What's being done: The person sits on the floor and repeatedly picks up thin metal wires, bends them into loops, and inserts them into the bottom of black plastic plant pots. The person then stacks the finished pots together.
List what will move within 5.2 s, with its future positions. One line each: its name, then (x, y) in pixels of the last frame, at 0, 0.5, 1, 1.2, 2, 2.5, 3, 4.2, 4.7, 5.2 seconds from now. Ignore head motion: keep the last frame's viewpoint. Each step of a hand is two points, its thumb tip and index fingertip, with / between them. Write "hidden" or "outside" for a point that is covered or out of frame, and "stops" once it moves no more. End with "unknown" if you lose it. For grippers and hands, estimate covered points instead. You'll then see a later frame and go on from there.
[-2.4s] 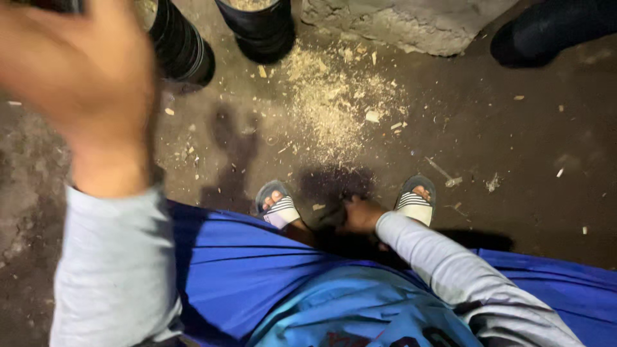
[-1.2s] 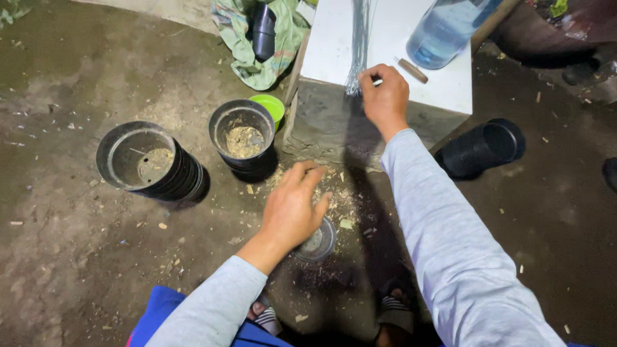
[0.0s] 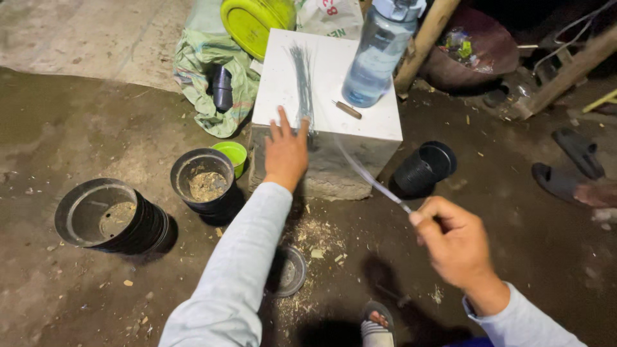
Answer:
thin metal wire hanger strands: (371, 180) (331, 192) (294, 211) (284, 216) (249, 214) (248, 284) (254, 289) (320, 269) (310, 250) (316, 261)
left hand: (299, 136)/(305, 109) (352, 218)/(359, 215) (310, 231)/(316, 226) (286, 221)/(292, 215) (249, 210)/(253, 205) (299, 246)/(300, 239) (322, 271)/(323, 260) (309, 280)/(310, 275) (305, 250)/(303, 237) (311, 257)/(311, 246)
right hand: (414, 217)/(420, 232) (381, 243)/(378, 253) (335, 276)/(334, 284) (328, 291)/(328, 298) (301, 327)/(301, 334) (335, 258)/(334, 238) (332, 266)/(332, 258) (327, 277)/(325, 265) (327, 267)/(324, 268) (324, 272)/(318, 273)

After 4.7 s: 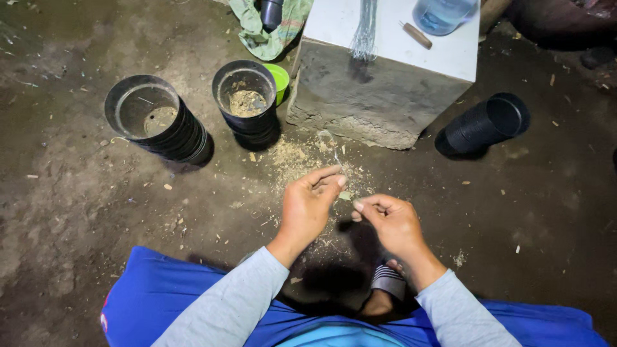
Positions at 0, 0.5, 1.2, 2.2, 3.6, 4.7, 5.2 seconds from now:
small black plastic plant pot: (310, 212) (310, 212) (310, 212) (310, 212) (310, 212) (359, 234) (365, 253)
thin metal wire hanger strands: (345, 183) (350, 195) (351, 211) (342, 204) (325, 178) (388, 151) (388, 151)
left hand: (342, 180)/(341, 168) (346, 189)/(347, 179) (347, 191)/(350, 180) (337, 189)/(336, 179) (296, 133)/(307, 124) (347, 223)/(355, 218) (362, 233)/(362, 226)
right hand: (359, 204)/(355, 204) (356, 207)/(349, 207) (372, 200)/(367, 206) (350, 217)/(346, 217) (364, 242)/(361, 244) (386, 196)/(387, 193) (390, 193)/(393, 191)

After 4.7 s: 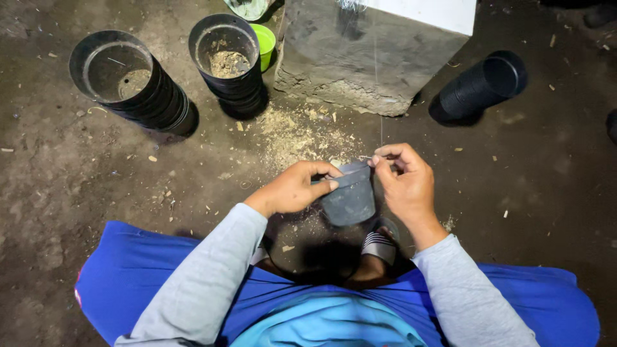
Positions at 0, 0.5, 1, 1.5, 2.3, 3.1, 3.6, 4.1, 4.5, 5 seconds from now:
small black plastic plant pot: (347, 195) (352, 211) (360, 212) (371, 209) (346, 178) (335, 176) (338, 187) (342, 202) (339, 190) (337, 183)
thin metal wire hanger strands: (379, 111) (378, 109) (399, 122) (436, 85) (368, 96) (350, 170) (342, 172) (345, 94) (381, 128) (363, 152)
left hand: (336, 187)/(344, 182) (351, 196)/(351, 189) (340, 196)/(344, 194) (339, 199)/(346, 193) (341, 174)/(346, 168) (345, 181)/(346, 171) (338, 181)/(341, 177) (339, 189)/(340, 186) (342, 199)/(342, 194) (341, 202)/(337, 200)
right hand: (377, 158)/(377, 155) (380, 154)/(383, 152) (388, 149)/(390, 145) (403, 141)/(408, 137) (365, 170)/(366, 166) (354, 176)/(358, 170) (348, 182)/(351, 181) (348, 194)/(354, 183) (346, 202)/(352, 197) (346, 203)/(353, 197)

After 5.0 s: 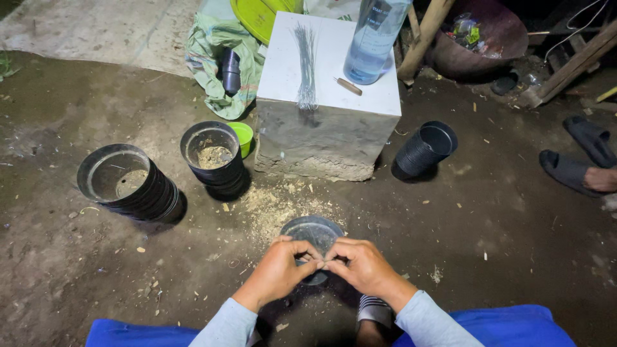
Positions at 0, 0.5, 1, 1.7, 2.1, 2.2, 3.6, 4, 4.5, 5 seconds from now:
small black plastic plant pot: (312, 247) (314, 252) (315, 255) (308, 246) (304, 249) (306, 254) (314, 255) (312, 251) (303, 261) (316, 276)
thin metal wire hanger strands: (333, 217) (341, 201) (325, 212) (299, 187) (315, 194) (323, 196) (297, 173) (298, 166) (303, 161) (305, 169)
left hand: (321, 266)/(317, 264) (320, 259)/(321, 259) (320, 250)/(312, 235) (316, 245)/(315, 243) (319, 249)/(318, 248) (321, 253)/(321, 251) (309, 242)/(309, 239) (298, 232)/(300, 232) (280, 219)/(283, 221) (278, 220)/(278, 228)
right hand: (325, 266)/(331, 260) (329, 261)/(330, 255) (329, 252)/(325, 244) (328, 254)/(326, 251) (324, 259)/(330, 258) (325, 260)/(333, 257) (355, 224)/(358, 220) (359, 221)/(354, 212) (356, 222)/(354, 222) (349, 229)/(349, 230)

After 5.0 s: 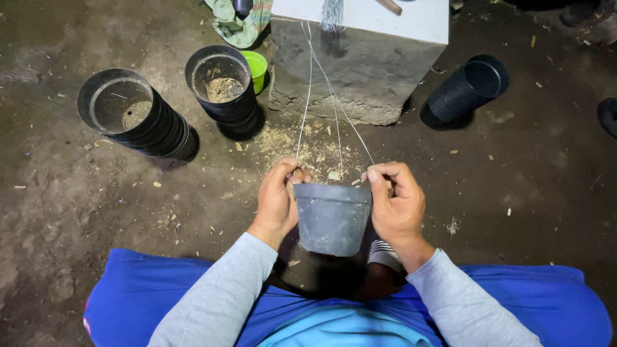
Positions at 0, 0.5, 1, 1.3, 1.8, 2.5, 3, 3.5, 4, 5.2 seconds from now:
small black plastic plant pot: (332, 219) (349, 211) (343, 194) (344, 198) (343, 200) (334, 205) (339, 206) (328, 184) (324, 192) (323, 205)
thin metal wire hanger strands: (326, 101) (312, 108) (304, 123) (303, 128) (300, 129) (300, 119) (306, 118) (310, 135) (305, 118) (308, 119)
left hand: (293, 159)/(293, 167) (349, 206)/(351, 194) (334, 183)/(339, 176) (336, 187)/(342, 179) (337, 187)/(340, 179) (338, 186)/(340, 184) (341, 193)/(341, 190) (339, 205)/(338, 199) (335, 207)/(336, 203) (334, 198)/(336, 199)
right hand: (371, 172)/(371, 173) (366, 170)/(368, 167) (360, 178)/(357, 174) (354, 186)/(355, 182) (353, 184)/(352, 181) (343, 196)/(346, 190) (347, 194)/(351, 190) (346, 204)/(349, 200) (341, 206)/(343, 201) (340, 204)/(342, 204)

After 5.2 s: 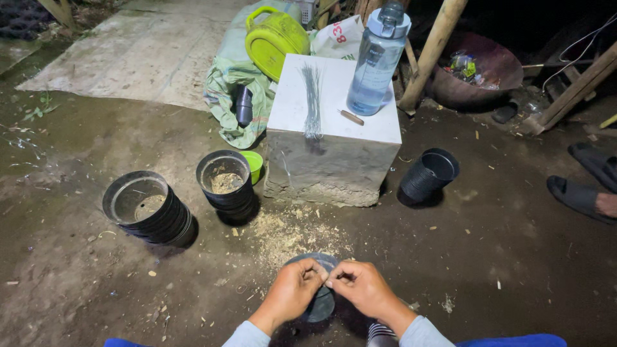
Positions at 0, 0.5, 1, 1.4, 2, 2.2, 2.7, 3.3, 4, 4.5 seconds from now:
small black plastic plant pot: (313, 285) (307, 283) (307, 282) (309, 280) (303, 284) (304, 282) (297, 277) (243, 253) (132, 197) (129, 196)
thin metal wire hanger strands: (297, 207) (291, 214) (299, 218) (290, 216) (269, 230) (274, 238) (276, 247) (196, 219) (59, 179) (60, 174)
left hand: (323, 277)/(326, 279) (320, 273)/(319, 272) (331, 278)/(329, 277) (326, 272)/(323, 272) (264, 219)/(268, 199) (267, 222)/(274, 213) (280, 227)/(290, 217) (204, 202)/(206, 183) outside (13, 217)/(15, 204)
right hand: (329, 283)/(331, 284) (326, 285)/(331, 284) (329, 285)/(334, 278) (332, 288)/(332, 283) (323, 299)/(324, 295) (324, 297)/(324, 294) (310, 309)/(308, 293) (267, 277)/(259, 270) (142, 214)/(143, 212) (175, 190)/(172, 179)

